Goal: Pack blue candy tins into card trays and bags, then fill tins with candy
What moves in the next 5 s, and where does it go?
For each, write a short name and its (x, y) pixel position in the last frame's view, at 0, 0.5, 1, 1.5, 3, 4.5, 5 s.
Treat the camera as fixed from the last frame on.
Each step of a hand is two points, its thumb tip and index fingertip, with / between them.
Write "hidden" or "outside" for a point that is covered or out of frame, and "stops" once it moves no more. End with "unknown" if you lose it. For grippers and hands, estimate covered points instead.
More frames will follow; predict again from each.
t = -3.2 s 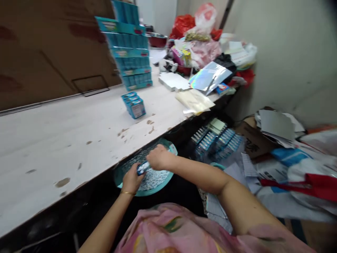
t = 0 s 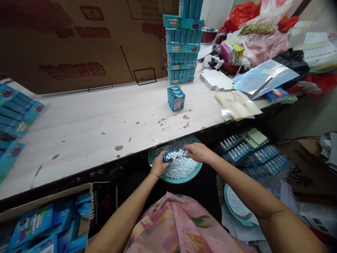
metal scoop: (178, 154) (184, 151) (180, 158) (180, 154) (181, 156) (186, 158) (184, 162)
blue candy tin: (167, 158) (166, 155) (168, 158) (165, 160) (162, 159) (178, 109) (178, 109)
left hand: (172, 160)/(169, 153) (169, 159)/(165, 153) (169, 158)/(166, 153) (168, 162)/(166, 155) (164, 162)/(161, 155) (126, 131)/(122, 127) (53, 216)/(4, 238)
right hand: (187, 156)/(183, 151) (194, 152)/(192, 151) (182, 161)/(180, 157) (189, 157)/(185, 152) (190, 158)/(186, 155) (193, 161)/(190, 158) (190, 165)/(189, 161)

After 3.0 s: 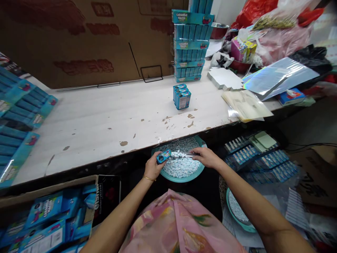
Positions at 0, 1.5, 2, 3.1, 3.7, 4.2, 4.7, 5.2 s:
metal scoop: (183, 155) (188, 158) (186, 161) (196, 156) (176, 156) (182, 153) (181, 155) (182, 156)
blue candy tin: (164, 157) (182, 107) stops
blue candy tin: hidden hidden (36, 211) (149, 198) (142, 201) (167, 158) (172, 157) (172, 158)
left hand: (166, 161)/(163, 153) (129, 127)/(127, 123) (61, 204)/(19, 220) (143, 207)/(154, 185) (136, 215)/(148, 189) (167, 162)/(165, 155) (173, 162)/(171, 154) (172, 153)/(170, 154)
right hand: (192, 158)/(188, 155) (195, 161)/(193, 158) (192, 165)/(191, 161) (203, 158)/(201, 157) (179, 158)/(177, 155) (192, 157)/(187, 152) (189, 155)/(187, 155) (186, 160)/(184, 158)

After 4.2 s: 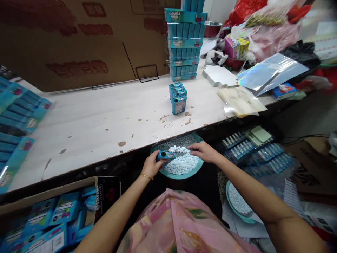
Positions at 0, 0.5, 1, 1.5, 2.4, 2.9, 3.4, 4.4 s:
blue candy tin: (166, 155) (172, 155) (172, 156) (162, 152) (172, 152) (172, 152) (163, 152) (169, 153)
left hand: (167, 160)/(164, 153) (172, 159)/(170, 152) (171, 151)/(169, 152) (163, 155)/(159, 150) (172, 155)/(170, 149) (172, 151)/(169, 149) (163, 156)/(160, 150) (169, 151)/(166, 149)
right hand: (191, 153)/(186, 149) (187, 152)/(186, 152) (185, 157)/(183, 155) (191, 153)/(188, 148) (195, 151)/(193, 149) (185, 157)/(182, 155) (192, 153)/(189, 149) (191, 155)/(188, 155)

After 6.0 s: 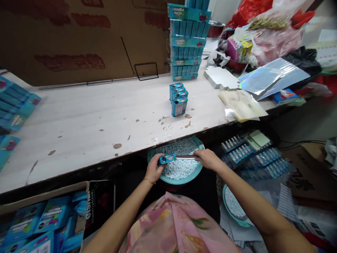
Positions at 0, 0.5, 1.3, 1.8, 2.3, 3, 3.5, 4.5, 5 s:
metal scoop: (186, 157) (175, 158) (175, 157) (184, 158) (192, 157) (178, 163) (178, 164) (175, 167) (174, 166)
blue candy tin: (167, 159) (156, 157) (164, 160) (167, 160) (182, 116) (182, 112) stops
blue candy tin: hidden hidden hidden hidden hidden (38, 224) (55, 210) (130, 215) (130, 216)
left hand: (165, 163)/(165, 155) (157, 161)/(152, 155) (164, 163)/(164, 155) (163, 165)/(165, 158) (181, 119)/(178, 112) (48, 217)/(29, 218) (61, 215)/(44, 207) (138, 221)/(133, 204) (128, 230)/(129, 215)
right hand: (196, 159)/(194, 157) (180, 162)/(180, 160) (184, 161)/(182, 157) (193, 162)/(190, 157) (200, 162)/(196, 156) (182, 167)/(182, 164) (181, 168)/(180, 164) (180, 171)/(177, 166) unknown

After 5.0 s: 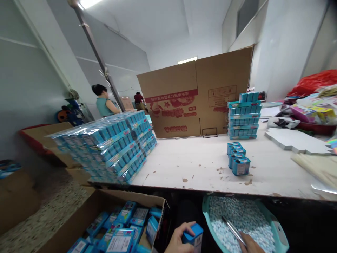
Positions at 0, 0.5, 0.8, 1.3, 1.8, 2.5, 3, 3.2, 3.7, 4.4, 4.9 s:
metal scoop: (233, 229) (231, 226) (230, 224) (231, 200) (224, 204) (261, 209) (242, 211) (249, 217) (240, 221) (242, 208) (233, 206)
blue candy tin: (193, 238) (192, 238) (187, 205) (211, 210) (218, 219) (213, 207) (211, 209) (208, 207) (225, 212) (219, 204) (221, 209)
left hand: (190, 252)/(193, 237) (195, 245)/(193, 229) (189, 212)/(186, 200) (212, 208)/(208, 199) (214, 208)/(219, 213) (212, 206)/(209, 202) (210, 209)/(207, 204) (208, 210)/(203, 203) (225, 209)/(223, 206) (219, 210)/(217, 201) (222, 214)/(224, 205)

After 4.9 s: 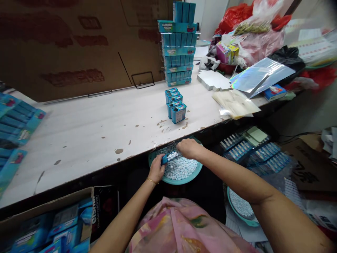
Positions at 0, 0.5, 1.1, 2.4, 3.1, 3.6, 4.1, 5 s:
metal scoop: (173, 155) (184, 158) (181, 153) (180, 158) (177, 154) (173, 156) (179, 160) (171, 156)
left hand: (165, 165)/(166, 156) (165, 160)/(161, 157) (159, 164)/(157, 157) (168, 160)/(165, 156) (162, 164)/(161, 156) (164, 165)/(164, 156) (160, 164)/(158, 157) (162, 165)/(163, 156)
right hand: (182, 150)/(178, 150) (192, 159)/(188, 159) (192, 155)/(187, 157) (184, 159)/(181, 160) (189, 153)/(184, 155) (182, 152)/(180, 152) (185, 161)/(181, 160) (183, 154)/(181, 156)

